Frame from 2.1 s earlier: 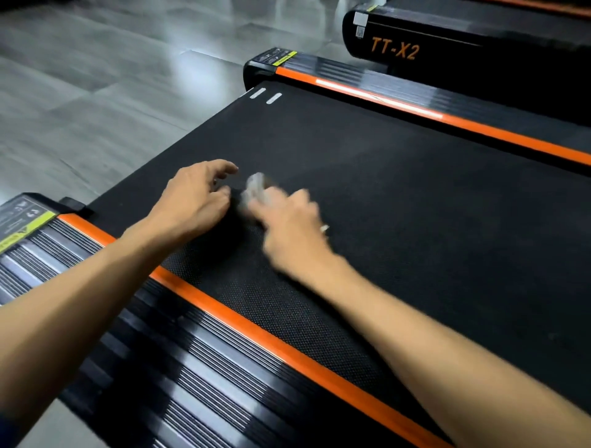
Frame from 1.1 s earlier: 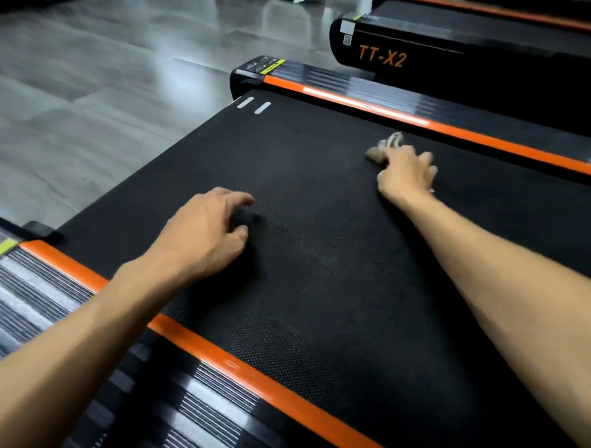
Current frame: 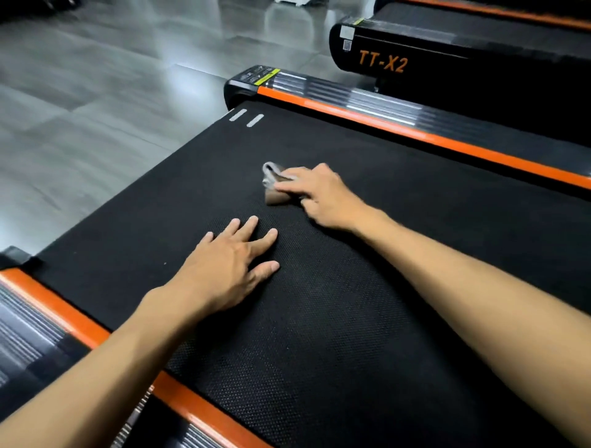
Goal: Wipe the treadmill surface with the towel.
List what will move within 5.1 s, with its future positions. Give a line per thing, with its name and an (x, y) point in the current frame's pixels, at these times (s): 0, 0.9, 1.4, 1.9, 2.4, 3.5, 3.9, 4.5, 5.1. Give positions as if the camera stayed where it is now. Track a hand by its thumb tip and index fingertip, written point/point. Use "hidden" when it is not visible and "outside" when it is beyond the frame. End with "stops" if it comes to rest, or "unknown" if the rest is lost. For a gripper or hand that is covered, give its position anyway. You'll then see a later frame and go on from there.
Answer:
brown towel with white trim: (279, 184) (376, 140) (304, 181) (198, 248) (232, 242) (276, 285) (291, 335) (290, 301) (243, 287)
left hand: (277, 261)/(277, 225) (277, 268)/(279, 230) (276, 268)/(279, 228) (177, 231)/(191, 223) (177, 249)/(185, 223) (223, 225)/(222, 228) (276, 296)/(253, 280) (255, 292)/(268, 277) (200, 254)/(207, 244)
right hand: (317, 190)/(284, 177) (374, 159)/(370, 148) (340, 194)/(310, 179) (234, 277)/(190, 263) (264, 256)/(230, 221) (317, 268)/(287, 266) (300, 321)/(278, 283) (306, 276)/(322, 264) (262, 290)/(250, 257)

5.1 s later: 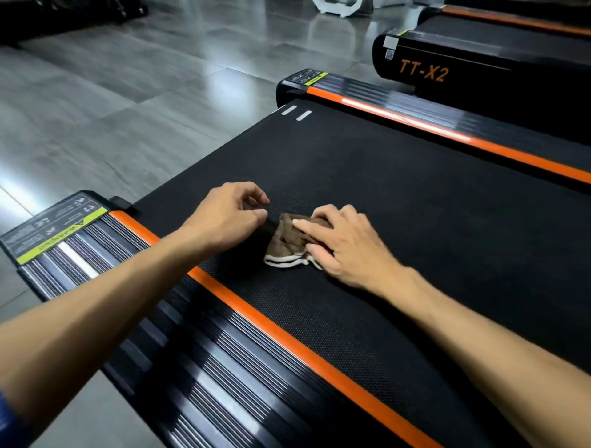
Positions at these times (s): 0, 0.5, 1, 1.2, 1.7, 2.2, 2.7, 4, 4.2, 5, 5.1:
brown towel with white trim: (294, 242) (306, 186) (261, 192) (238, 207) (252, 205) (180, 231) (221, 185) (178, 209) (265, 155) (265, 149) (245, 167)
left hand: (265, 209)/(270, 203) (209, 198)/(214, 194) (160, 206)/(170, 197) (135, 208)/(137, 193) (158, 240)/(150, 236) (155, 238)/(155, 231) (151, 243)/(150, 239) (190, 179)/(192, 173) (184, 192)/(193, 180) (229, 183)/(233, 154) (239, 180)/(237, 145)
right hand: (310, 244)/(300, 220) (319, 201)/(318, 186) (281, 201)/(270, 181) (248, 224)/(240, 199) (271, 216)/(259, 201) (195, 247)/(180, 221) (232, 204)/(226, 185) (193, 222)/(175, 196) (280, 165)/(274, 148) (275, 166)/(273, 150) (259, 178)/(250, 158)

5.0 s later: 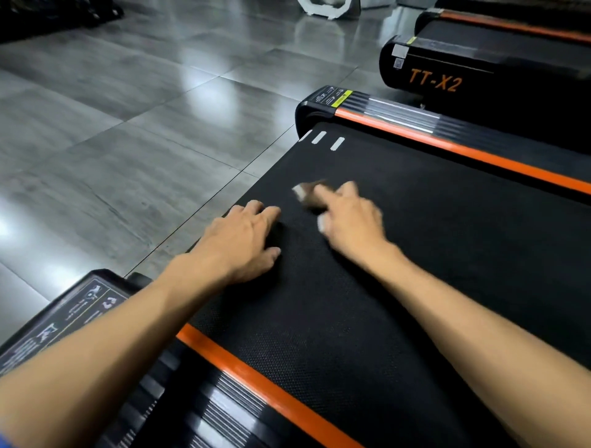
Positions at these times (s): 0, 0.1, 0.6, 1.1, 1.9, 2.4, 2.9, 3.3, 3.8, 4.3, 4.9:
brown towel with white trim: (312, 196) (294, 222) (334, 179) (415, 155) (344, 163) (376, 161) (384, 144) (287, 171) (291, 175) (249, 202) (232, 248)
left hand: (281, 246)/(280, 208) (294, 243)/(285, 197) (317, 271)/(300, 210) (315, 271)/(304, 210) (318, 271)/(305, 209) (318, 273)/(305, 210) (298, 278)/(307, 217) (299, 277)/(306, 216) (294, 274)/(302, 218) (245, 187)/(244, 193) (226, 268)/(243, 232)
right hand: (327, 216)/(321, 195) (313, 234)/(299, 209) (349, 198)/(341, 177) (416, 170)/(409, 154) (350, 187)/(342, 166) (382, 177)/(382, 162) (381, 161)/(383, 149) (315, 173)/(302, 154) (303, 192)/(290, 171) (245, 194)/(238, 188) (250, 342)/(274, 312)

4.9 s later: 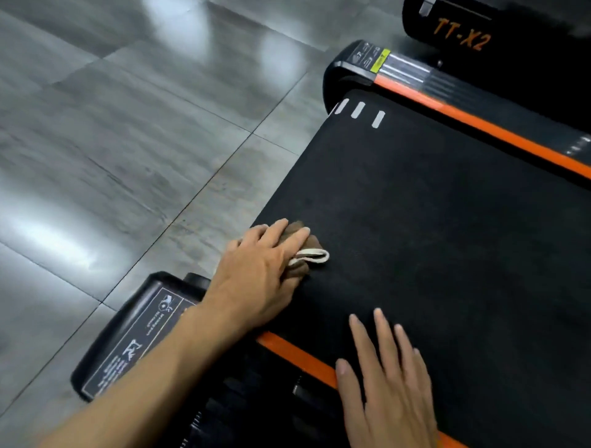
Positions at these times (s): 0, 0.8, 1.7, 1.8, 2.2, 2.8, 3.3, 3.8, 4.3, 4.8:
brown towel with white trim: (298, 250) (292, 256) (300, 254) (298, 254) (293, 265) (302, 268) (301, 270) (333, 175) (377, 142) (381, 110)
left hand: (298, 273)/(305, 231) (290, 288)/(301, 240) (286, 289)/(315, 240) (281, 291)/(314, 241) (289, 287)/(315, 245) (298, 275)/(329, 263) (280, 295)/(345, 261) (322, 197)/(345, 184) (373, 152)/(384, 137) (379, 116)/(387, 105)
right hand: (339, 352)/(345, 315) (333, 364)/(350, 326) (332, 367)/(353, 322) (332, 369)/(354, 322) (341, 362)/(359, 316) (339, 362)/(354, 316) (340, 332)/(345, 309) (334, 231)/(343, 226) (337, 204)/(361, 203) (329, 212)/(352, 217)

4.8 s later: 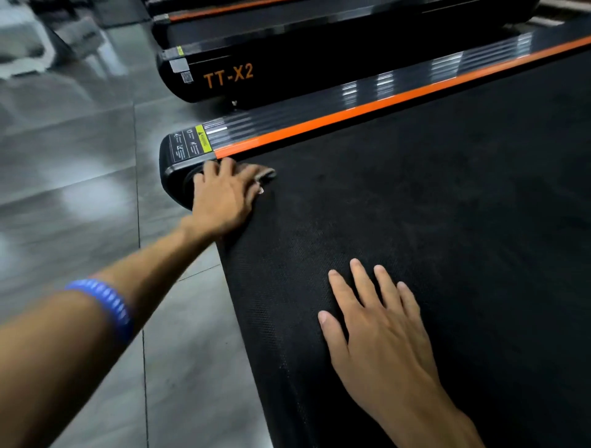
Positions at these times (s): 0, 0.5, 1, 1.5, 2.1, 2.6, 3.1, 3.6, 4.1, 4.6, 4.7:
brown towel with white trim: (253, 175) (270, 154) (238, 168) (232, 174) (294, 176) (228, 169) (229, 184) (300, 227) (315, 308) (278, 256) (315, 362)
left hand: (258, 180)/(252, 165) (268, 159)/(262, 149) (245, 180)/(244, 164) (233, 184)/(238, 169) (294, 190)/(305, 173) (224, 184)/(230, 167) (222, 197)/(229, 176) (284, 232)/(300, 207) (304, 337)/(334, 305) (276, 292)/(295, 259) (300, 379)/(331, 345)
right hand: (328, 313)/(341, 288) (328, 308)/(339, 283) (327, 306)/(342, 280) (326, 306)/(342, 279) (339, 298)/(342, 278) (335, 298)/(342, 277) (337, 301)/(343, 277) (364, 284)/(368, 255) (362, 284)/(364, 249) (359, 287)/(360, 258) (360, 286)/(360, 258)

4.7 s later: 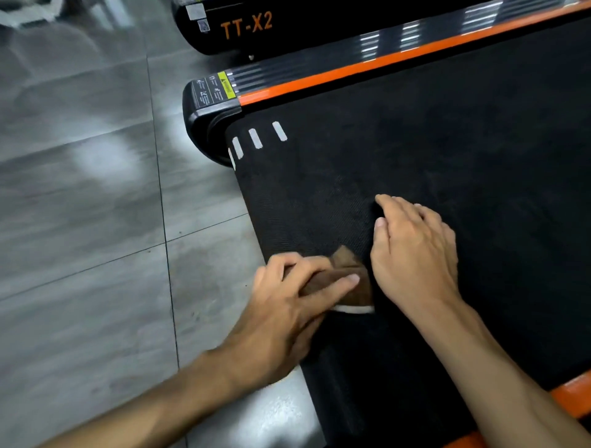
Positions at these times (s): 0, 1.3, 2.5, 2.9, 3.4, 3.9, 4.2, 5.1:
brown towel with white trim: (338, 282) (375, 262) (449, 317) (429, 363) (296, 244) (236, 142) (255, 184) (264, 185)
left hand: (324, 296)/(354, 268) (353, 257)/(378, 232) (418, 335)/(463, 307) (392, 378)/(450, 363) (287, 266)/(304, 231) (238, 154)/(236, 131) (252, 209)/(262, 180) (257, 205)/(273, 174)
right hand: (381, 223)/(382, 199) (414, 224)/(394, 211) (468, 206)/(456, 189) (437, 217)/(427, 200) (344, 260)/(351, 218) (331, 272)/(329, 238) (330, 270)/(332, 241) (340, 260)/(333, 236)

